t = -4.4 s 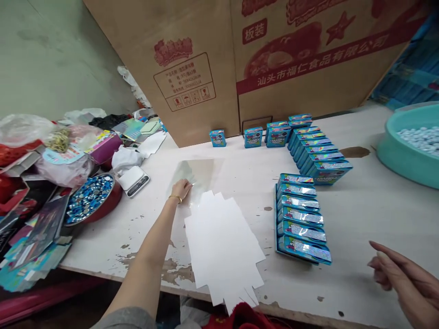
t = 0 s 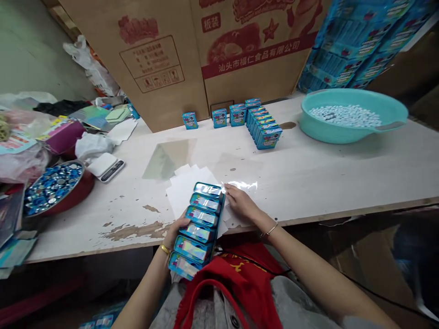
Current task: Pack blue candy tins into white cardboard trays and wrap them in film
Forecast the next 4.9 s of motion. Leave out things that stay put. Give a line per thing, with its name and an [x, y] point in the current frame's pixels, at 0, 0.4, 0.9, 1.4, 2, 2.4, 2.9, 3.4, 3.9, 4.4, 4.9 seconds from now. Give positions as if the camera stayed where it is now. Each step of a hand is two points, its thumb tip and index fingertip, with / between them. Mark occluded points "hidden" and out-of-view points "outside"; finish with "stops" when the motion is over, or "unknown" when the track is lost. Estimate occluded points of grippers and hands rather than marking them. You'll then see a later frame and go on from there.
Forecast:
cardboard tray of blue candy tins: [197, 230] [210, 228] [215, 225] [214, 217] [210, 216] [210, 216] [210, 216] [210, 216] [210, 216] [197, 229] [218, 190]
bunch of three blue candy tins: [190, 251] [205, 246] [209, 242] [207, 234] [207, 234] [207, 234] [207, 234] [207, 234] [207, 234] [202, 245] [202, 190]
clear plastic film sleeve: [239, 187] [239, 173] [236, 174] [231, 170] [229, 165] [225, 165] [220, 165] [221, 173] [214, 195] [198, 224] [219, 188]
left hand: [195, 220]/[203, 209] [209, 218]/[209, 202] [214, 212]/[220, 199] [206, 193]/[207, 187] [213, 180]/[212, 183] [214, 178]/[213, 183] [206, 183]/[206, 187] [203, 196]/[201, 202] [194, 220]/[192, 222] [197, 273]/[193, 280] [188, 185]/[181, 177]
right hand: [228, 195]/[221, 192] [229, 182]/[223, 181] [232, 184]/[224, 182] [239, 190]/[234, 183] [243, 186]/[243, 191] [243, 186]/[243, 191] [234, 192]/[232, 198] [233, 204]/[234, 209] [229, 228]/[231, 232] [230, 254]/[239, 264] [264, 186]/[263, 195]

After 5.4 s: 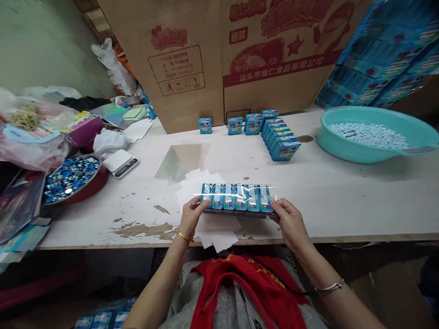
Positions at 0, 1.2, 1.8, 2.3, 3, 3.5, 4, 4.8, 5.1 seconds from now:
cardboard tray of blue candy tins: [237, 198] [126, 206] stops
bunch of three blue candy tins: [217, 196] [109, 208] stops
clear plastic film sleeve: [238, 196] [129, 205] stops
white and blue folding cardboard tray: [214, 222] [214, 222] [207, 208] [226, 214] [231, 220] [238, 209] [244, 207] [239, 202] [238, 200]
left hand: [210, 201]/[210, 197] [97, 214]/[83, 217] [220, 250]/[221, 240] [227, 247]/[234, 249] [218, 248]/[222, 248] [239, 239]/[237, 243] [245, 244]/[240, 241] [237, 239]/[221, 212] [239, 241]/[225, 215]
right hand: [271, 201]/[277, 213] [165, 204]/[170, 197] [247, 227]/[242, 218] [262, 244]/[248, 239] [263, 244]/[253, 241] [258, 239]/[248, 235] [263, 253]/[250, 238] [256, 242]/[245, 227] [248, 238]/[241, 226]

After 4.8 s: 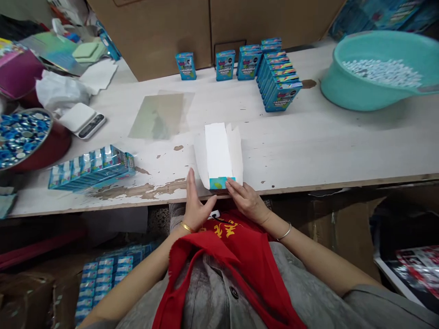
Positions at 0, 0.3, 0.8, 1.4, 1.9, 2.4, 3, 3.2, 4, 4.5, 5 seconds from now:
white and blue folding cardboard tray: [220, 157] [219, 155] [218, 153] [220, 154] [225, 181] [225, 184] [230, 168] [227, 165] [226, 165] [226, 167] [230, 167]
left hand: [216, 193]/[199, 168] [219, 196]/[204, 172] [223, 186]/[230, 170] [229, 195]/[231, 194] [222, 161]/[225, 158] [221, 164]/[224, 164] [225, 175]/[229, 163] [222, 178]/[222, 176] [219, 177]/[221, 176] [221, 176]/[220, 177] [224, 167]/[229, 164]
right hand: [236, 195]/[225, 183] [228, 192]/[221, 182] [229, 188]/[224, 186] [240, 173]/[245, 152] [242, 179]/[234, 163] [249, 175]/[244, 173] [250, 155]/[242, 156] [245, 154]/[237, 148] [242, 178]/[243, 179] [236, 180]/[243, 181] [237, 182]/[231, 169]

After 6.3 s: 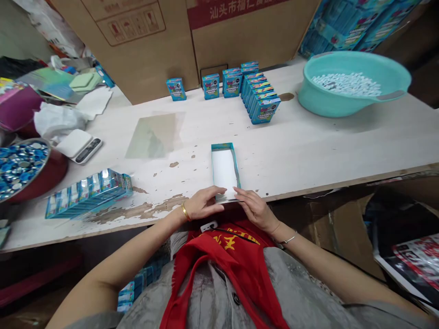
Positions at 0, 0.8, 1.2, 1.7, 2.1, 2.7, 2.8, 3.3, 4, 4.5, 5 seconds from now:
white and blue folding cardboard tray: [225, 172] [219, 172] [218, 172] [247, 167] [248, 165] [246, 167] [246, 164] [236, 163] [224, 163] [220, 153] [223, 157]
bunch of three blue candy tins: [265, 108] [265, 108] [265, 108] [265, 108] [260, 102] [257, 134] [258, 131] [224, 132] stops
bunch of three blue candy tins: [257, 91] [257, 91] [257, 91] [257, 91] [257, 91] [257, 91] [257, 91] [250, 86] [209, 113] [228, 152] [230, 160]
left hand: [223, 203]/[226, 196] [226, 199]/[221, 201] [226, 199]/[218, 201] [266, 111]/[263, 83] [263, 113]/[265, 89] [262, 137]/[270, 106] [259, 140]/[271, 112] [258, 92]/[252, 66] [214, 121]/[195, 75] [226, 168]/[230, 133] [236, 176]/[239, 141]
right hand: [241, 205]/[232, 194] [229, 196]/[228, 200] [230, 187]/[236, 167] [263, 170]/[263, 156] [264, 164]/[264, 151] [267, 157]/[265, 143] [266, 156]/[263, 143] unknown

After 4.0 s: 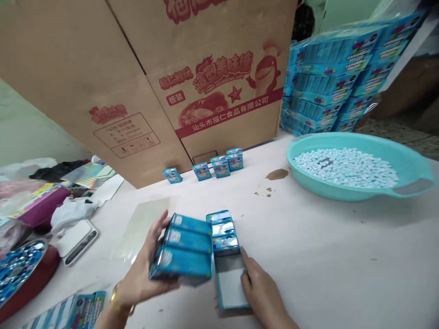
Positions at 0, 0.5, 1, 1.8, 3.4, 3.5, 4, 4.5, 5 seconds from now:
white and blue folding cardboard tray: [228, 265] [222, 252] [226, 257] [242, 269] [242, 269] [242, 269] [242, 269] [242, 269] [232, 246]
bunch of three blue candy tins: [184, 249] [221, 277] [227, 284] [228, 289] [228, 289] [228, 289] [228, 289] [228, 289] [229, 277]
clear plastic film sleeve: [143, 228] [143, 228] [143, 228] [153, 235] outside outside outside outside [270, 261]
left hand: [182, 279]/[168, 212] [217, 315]/[218, 258] [236, 326]/[232, 264] [148, 236]/[147, 241] outside outside outside/[164, 328] [174, 256]/[190, 241] [216, 245]/[210, 234]
right hand: [248, 269]/[241, 247] [240, 271]/[234, 251] [242, 282]/[235, 260] [264, 311]/[265, 289] unknown

